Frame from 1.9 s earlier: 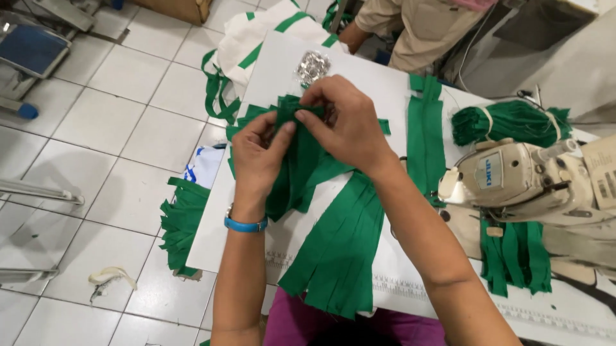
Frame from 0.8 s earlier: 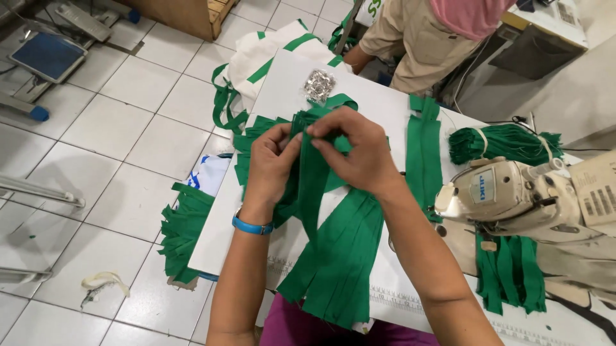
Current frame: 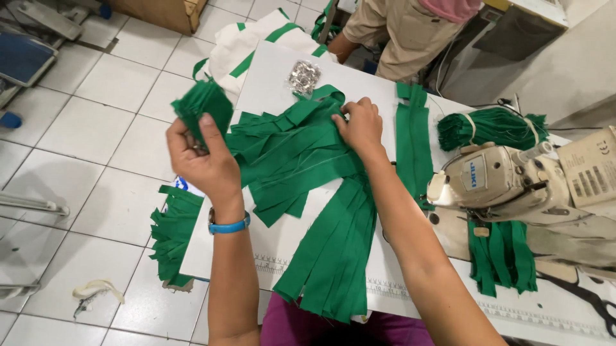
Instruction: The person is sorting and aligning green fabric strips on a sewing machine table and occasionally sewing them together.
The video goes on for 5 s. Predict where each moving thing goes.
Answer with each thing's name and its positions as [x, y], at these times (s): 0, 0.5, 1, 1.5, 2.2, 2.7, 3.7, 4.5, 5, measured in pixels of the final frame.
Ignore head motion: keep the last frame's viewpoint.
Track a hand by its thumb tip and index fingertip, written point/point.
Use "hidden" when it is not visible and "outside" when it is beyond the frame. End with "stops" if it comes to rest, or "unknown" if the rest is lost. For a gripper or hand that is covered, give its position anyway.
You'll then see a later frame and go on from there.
bundle of green fabric strips: [204, 111] [276, 147] [188, 127] [274, 144] [178, 132] [295, 156] [285, 141] [274, 141] [258, 135]
left hand: [203, 116]/[194, 115] [269, 119]/[269, 115] [166, 130]/[146, 125] [266, 123]/[264, 119] [176, 137]/[156, 134] [292, 135]/[292, 129] [276, 124]/[270, 120] [260, 124]/[251, 117] [244, 111]/[237, 113]
right hand: [337, 116]/[346, 113] [291, 134]/[289, 119] [337, 137]/[343, 124] [310, 173]/[302, 168] [359, 164]/[373, 166] [313, 168]/[317, 152] [339, 156]/[340, 143] [329, 112]/[333, 105] [329, 121]/[338, 114]

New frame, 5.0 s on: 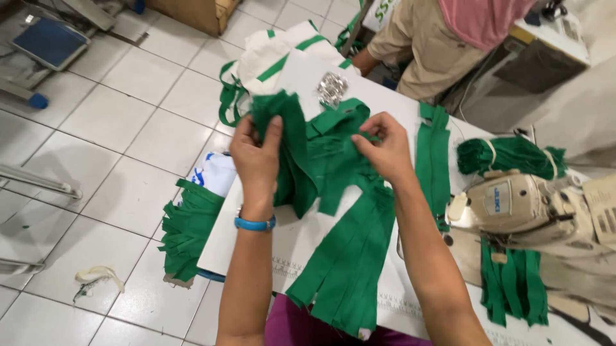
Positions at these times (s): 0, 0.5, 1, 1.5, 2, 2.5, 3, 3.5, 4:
bundle of green fabric strips: [287, 144] [314, 159] [257, 137] [268, 131] [327, 163] [376, 272] outside [535, 299] [526, 294]
left hand: [277, 120]/[270, 121] [303, 125]/[304, 126] [241, 127]/[228, 120] [255, 124]/[247, 125] [325, 150]/[323, 148] [373, 279]/[359, 226] outside [509, 254]/[516, 241] [479, 287]/[478, 285]
right hand: [355, 138]/[364, 131] [321, 141]/[332, 136] [369, 126]/[373, 126] [386, 140]/[393, 134] [337, 161]/[338, 117] [419, 275]/[406, 248] outside [544, 323]/[571, 327] [560, 328]/[590, 331]

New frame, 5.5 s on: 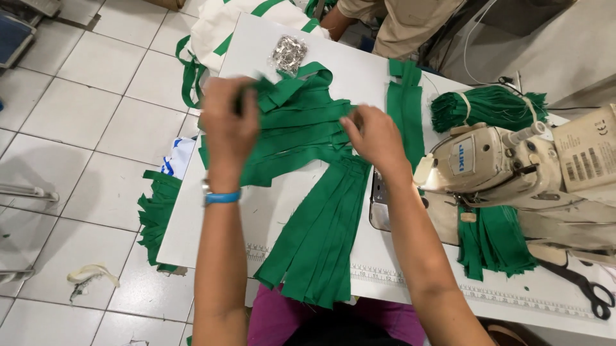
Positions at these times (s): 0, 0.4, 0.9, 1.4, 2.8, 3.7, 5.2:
bundle of green fabric strips: [258, 101] [259, 112] [232, 124] [258, 123] [264, 129] [283, 133] [262, 129]
left hand: [246, 89]/[250, 79] [257, 98]/[258, 92] [213, 110]/[199, 59] [256, 100]/[253, 91] [271, 116]/[270, 107] [289, 135]/[285, 125] [248, 104]/[254, 102]
right hand: [342, 124]/[351, 124] [338, 139]/[344, 132] [345, 97]/[355, 92] [356, 96]/[357, 95] [325, 88]/[328, 93] [319, 107]/[309, 107] [303, 91]/[293, 66]

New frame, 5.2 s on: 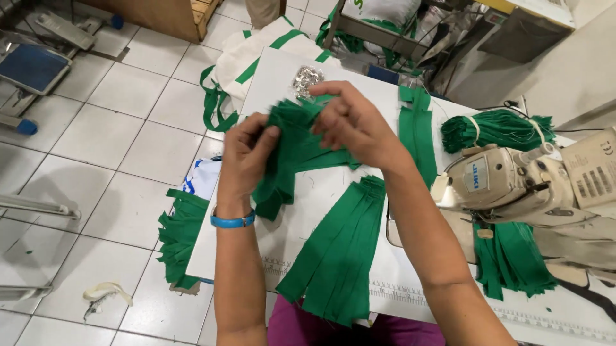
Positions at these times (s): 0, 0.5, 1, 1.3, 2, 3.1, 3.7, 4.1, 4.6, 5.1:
bundle of green fabric strips: [284, 149] [250, 143] [258, 140] [263, 141] [304, 151] [295, 153] [279, 148] [297, 147] [286, 153] [506, 274]
left hand: [272, 126]/[277, 125] [238, 120]/[242, 115] [249, 116]/[251, 104] [255, 115]/[252, 106] [303, 135]/[305, 131] [287, 138]/[281, 134] [276, 131]/[271, 122] [298, 135]/[291, 115] [283, 139]/[283, 123] [397, 240]/[392, 205]
right hand: [324, 115]/[314, 93] [343, 129]/[353, 124] [332, 120]/[339, 124] [331, 138]/[341, 130] [315, 108]/[312, 110] [344, 138]/[341, 128] [354, 116]/[357, 102] [321, 115]/[306, 107] [345, 129]/[356, 124] [435, 258]/[430, 210]

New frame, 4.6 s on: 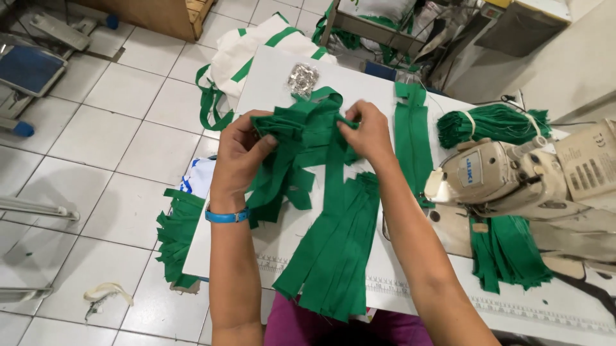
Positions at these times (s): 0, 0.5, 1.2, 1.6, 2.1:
bundle of green fabric strips: [279, 149] [494, 262] [559, 276] [536, 247] [539, 258]
left hand: [277, 136]/[277, 119] [391, 234]/[386, 200] [476, 241]/[471, 226] [471, 235]/[496, 212] [343, 175]/[344, 178]
right hand: [341, 125]/[351, 120] [427, 250]/[422, 203] [565, 288]/[578, 285] [519, 249]/[541, 248] [416, 269]/[415, 265]

